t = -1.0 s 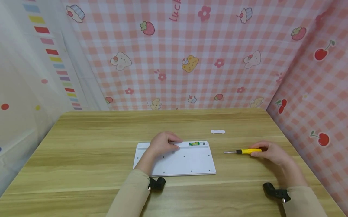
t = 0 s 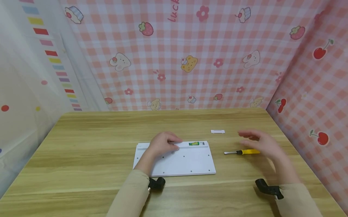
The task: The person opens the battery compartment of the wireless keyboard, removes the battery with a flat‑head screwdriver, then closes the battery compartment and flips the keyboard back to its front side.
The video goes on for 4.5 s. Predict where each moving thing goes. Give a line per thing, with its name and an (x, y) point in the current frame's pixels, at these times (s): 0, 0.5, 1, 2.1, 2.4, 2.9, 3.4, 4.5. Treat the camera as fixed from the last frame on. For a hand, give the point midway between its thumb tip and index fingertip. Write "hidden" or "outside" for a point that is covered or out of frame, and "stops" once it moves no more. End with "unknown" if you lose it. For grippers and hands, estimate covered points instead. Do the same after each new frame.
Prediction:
green battery: (194, 143) (194, 143) (194, 143) (195, 140) (190, 128) stops
right hand: (235, 136) (200, 138) (193, 142) (194, 137) (190, 127) (187, 125) (187, 128) (198, 123)

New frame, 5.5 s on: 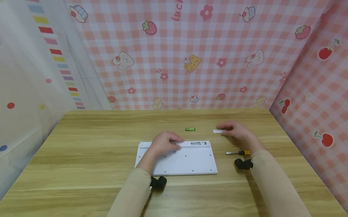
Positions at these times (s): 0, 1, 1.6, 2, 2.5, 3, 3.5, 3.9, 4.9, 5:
small white battery cover: (220, 131) (221, 132) (206, 136) (199, 142) (198, 143) (199, 143) (198, 143) (198, 144) hidden hidden
left hand: (181, 143) (181, 143) (181, 143) (181, 143) (181, 143) (181, 143) (181, 143) (181, 142) (202, 149) (204, 151)
right hand: (216, 129) (218, 130) (204, 132) (198, 138) (197, 139) (197, 140) (196, 143) (197, 144) (211, 140) (214, 140)

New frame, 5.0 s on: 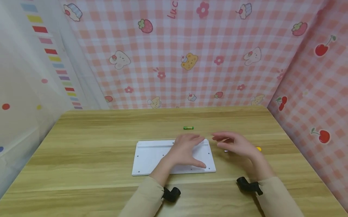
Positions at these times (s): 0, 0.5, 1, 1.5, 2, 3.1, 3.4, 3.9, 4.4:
white wireless keyboard: (174, 157) (174, 157) (174, 156) (177, 147) (179, 137) (180, 126) (180, 128) (182, 132) (180, 136)
left hand: (202, 150) (208, 158) (210, 156) (211, 142) (203, 122) (165, 107) (156, 114) (150, 125) (148, 134)
right hand: (212, 138) (223, 137) (225, 135) (223, 133) (205, 136) (199, 138) (205, 138) (212, 134) (213, 133)

